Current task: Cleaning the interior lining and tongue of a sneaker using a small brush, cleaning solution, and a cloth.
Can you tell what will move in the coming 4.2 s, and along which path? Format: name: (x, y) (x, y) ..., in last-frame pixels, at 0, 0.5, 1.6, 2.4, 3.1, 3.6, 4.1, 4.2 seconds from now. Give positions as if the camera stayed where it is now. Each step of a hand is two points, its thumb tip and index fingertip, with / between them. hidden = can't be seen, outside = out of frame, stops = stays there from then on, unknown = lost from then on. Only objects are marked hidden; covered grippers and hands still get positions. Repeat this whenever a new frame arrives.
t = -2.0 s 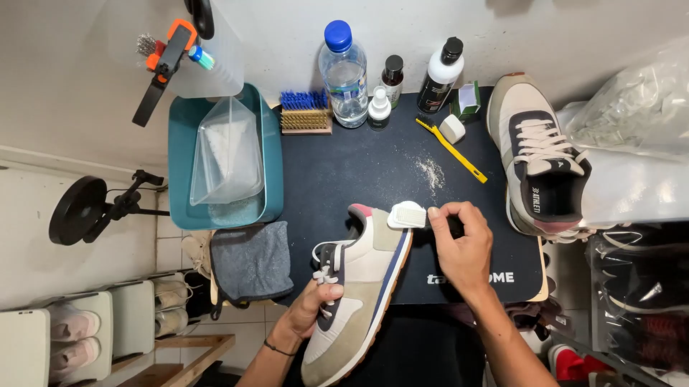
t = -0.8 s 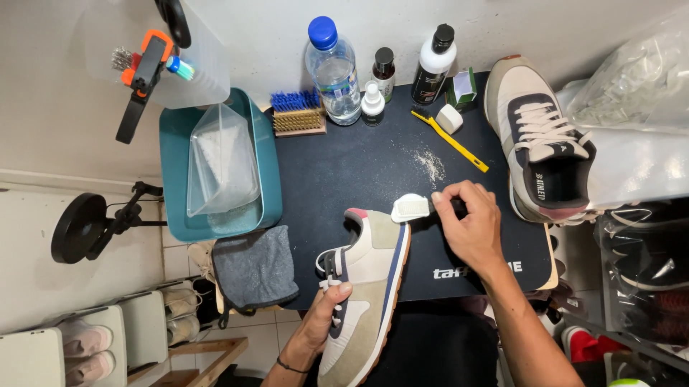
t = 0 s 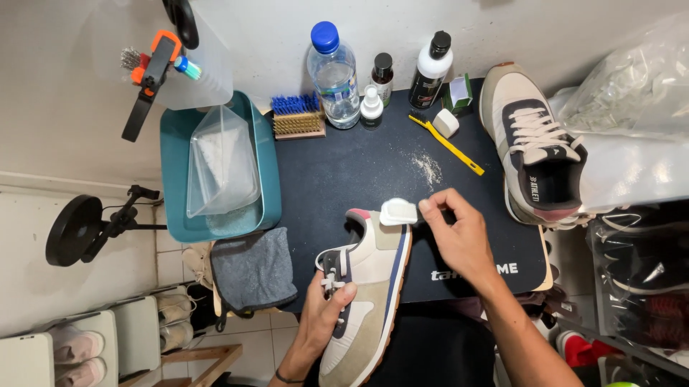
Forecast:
small white brush with dark handle: (403, 213) (393, 222) (396, 211) (389, 199) (391, 195) (383, 253) (402, 208) (400, 230)
left hand: (351, 284)/(352, 262) (358, 275)/(351, 263) (359, 257)/(352, 269) (358, 258)/(353, 269) (358, 259)/(353, 269) (354, 257)/(346, 270) stops
right hand: (426, 203)/(428, 213) (414, 214)/(420, 227) (411, 197)/(420, 207) (402, 181)/(415, 193) (407, 180)/(422, 191) (393, 231)/(403, 234) (415, 190)/(424, 197) (411, 207)/(419, 211)

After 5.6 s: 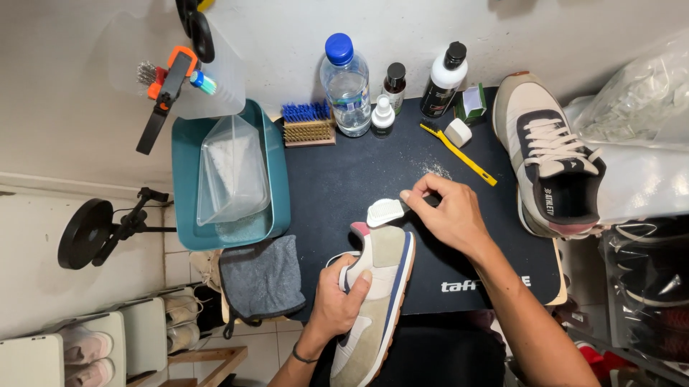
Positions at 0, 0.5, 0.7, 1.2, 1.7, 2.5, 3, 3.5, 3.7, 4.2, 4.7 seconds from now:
beige and white sneaker with pink heel tab: (374, 303) (371, 304) (375, 303) (371, 304) (373, 304) (372, 302) (377, 306) (379, 310) (383, 312) (381, 313) (361, 314)
small white brush with dark handle: (389, 211) (386, 260) (413, 216) (388, 251) (394, 221) (395, 217) (413, 223) (419, 230) (396, 228) (400, 245) (416, 249)
left hand: (369, 272)/(361, 282) (366, 271)/(362, 280) (369, 271)/(363, 281) (368, 271)/(363, 281) (368, 273)/(361, 283) (366, 273)/(361, 284) (387, 278)/(369, 289) (396, 293)/(396, 277) (399, 296)/(399, 284) (391, 299)/(382, 303) (364, 303)/(374, 295)
right hand: (404, 194)/(417, 206) (402, 231)/(413, 238) (435, 204)/(446, 215) (406, 229)/(413, 240) (410, 206)/(420, 221) (415, 209)/(427, 221) (436, 219)/(451, 232) (438, 220)/(449, 236) (417, 218)/(426, 235) (419, 230)/(429, 241) (423, 226)/(431, 235)

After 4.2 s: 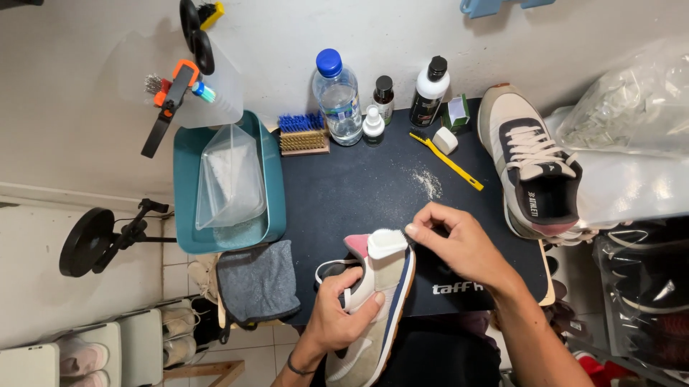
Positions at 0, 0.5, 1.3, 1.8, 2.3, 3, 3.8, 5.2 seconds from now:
beige and white sneaker with pink heel tab: (371, 307) (352, 307) (349, 304) (348, 308) (349, 305) (354, 294) (345, 267) (357, 213)
small white brush with dark handle: (390, 243) (405, 246) (399, 234) (381, 255) (387, 228) (384, 236) (417, 182) (437, 179)
left hand: (381, 293)/(373, 298) (355, 297)/(365, 291) (349, 297)/(352, 296) (359, 291)/(348, 292) (366, 282)/(361, 282) (364, 295)/(352, 289) (362, 283)/(325, 285) (341, 241)/(375, 215)
right hand: (407, 228)/(417, 238) (411, 224)/(419, 233) (404, 217)/(411, 229) (389, 236)/(399, 242) (402, 214)/(414, 225) (396, 216)/(404, 230) (438, 186)/(435, 204) (453, 188)/(442, 182)

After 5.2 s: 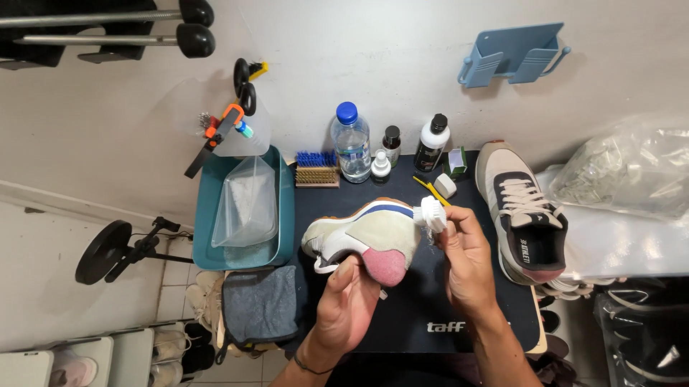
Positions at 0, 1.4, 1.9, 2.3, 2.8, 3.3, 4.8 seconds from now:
beige and white sneaker with pink heel tab: (363, 236) (382, 226) (378, 222) (373, 216) (371, 211) (374, 204) (344, 193)
small white brush with dark handle: (434, 215) (439, 248) (431, 250) (433, 217) (427, 215) (425, 202) (381, 188)
left hand: (347, 260)/(378, 240) (370, 249)/(396, 228) (360, 239)/(385, 211) (352, 232)/(376, 199) (350, 223)/(377, 191) (354, 214)/(386, 185) (301, 196)/(341, 170)
right hand: (448, 224)/(439, 219) (449, 257)/(450, 254) (444, 259)/(442, 256) (445, 235)/(443, 233) (439, 233)/(435, 235) (440, 223)/(435, 226) (403, 204)/(402, 202)

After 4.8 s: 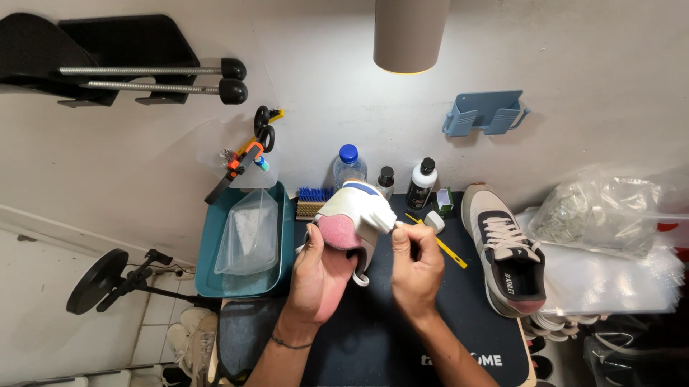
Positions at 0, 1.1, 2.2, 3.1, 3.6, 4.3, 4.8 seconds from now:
beige and white sneaker with pink heel tab: (349, 220) (357, 226) (351, 219) (353, 221) (362, 230) (369, 249) (365, 271)
small white brush with dark handle: (380, 218) (378, 236) (379, 238) (401, 233) (420, 235) (417, 241) (389, 284)
left hand: (311, 221)/(346, 202) (312, 214)/(346, 207) (306, 216)/(342, 194) (306, 221)/(339, 196) (316, 223)/(357, 205) (358, 205)/(360, 235) (371, 217)/(382, 235)
right hand: (399, 233)/(398, 232) (398, 240)/(401, 230) (399, 253)/(400, 246) (408, 251)/(403, 249) (435, 252)/(434, 246) (440, 256)/(442, 251) (413, 275)/(417, 271)

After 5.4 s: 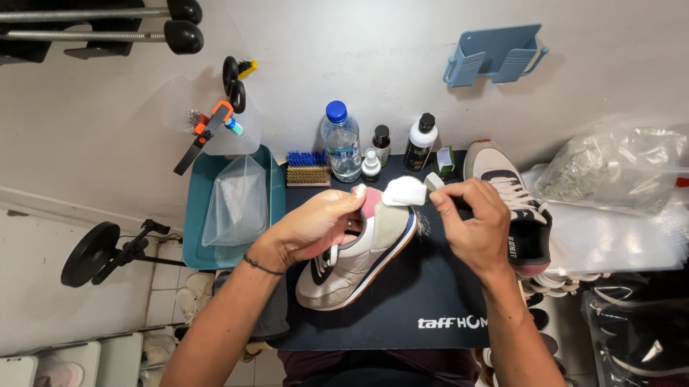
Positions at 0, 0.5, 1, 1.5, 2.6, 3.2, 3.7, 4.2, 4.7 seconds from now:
beige and white sneaker with pink heel tab: (357, 253) (354, 252) (352, 253) (347, 253) (348, 262) (356, 283) (361, 303) (365, 309) (351, 302)
small white brush with dark handle: (407, 192) (395, 216) (387, 220) (409, 211) (428, 235) (411, 263) (406, 265) (410, 274) (409, 233)
left hand: (362, 189)/(375, 215) (356, 189)/(370, 214) (358, 190)/(370, 218) (350, 186)/(359, 217) (364, 316)/(355, 254) (327, 253)/(324, 303) (341, 281)/(330, 332) (339, 296)/(330, 341) (312, 288)/(293, 325)
right hand: (433, 192)/(439, 196) (417, 210)/(421, 210) (409, 217)/(412, 214) (431, 214)/(439, 212) (447, 256)/(439, 246) (427, 237)/(433, 252) (413, 230)/(429, 256) (420, 243)/(448, 262) (435, 236)/(445, 262)

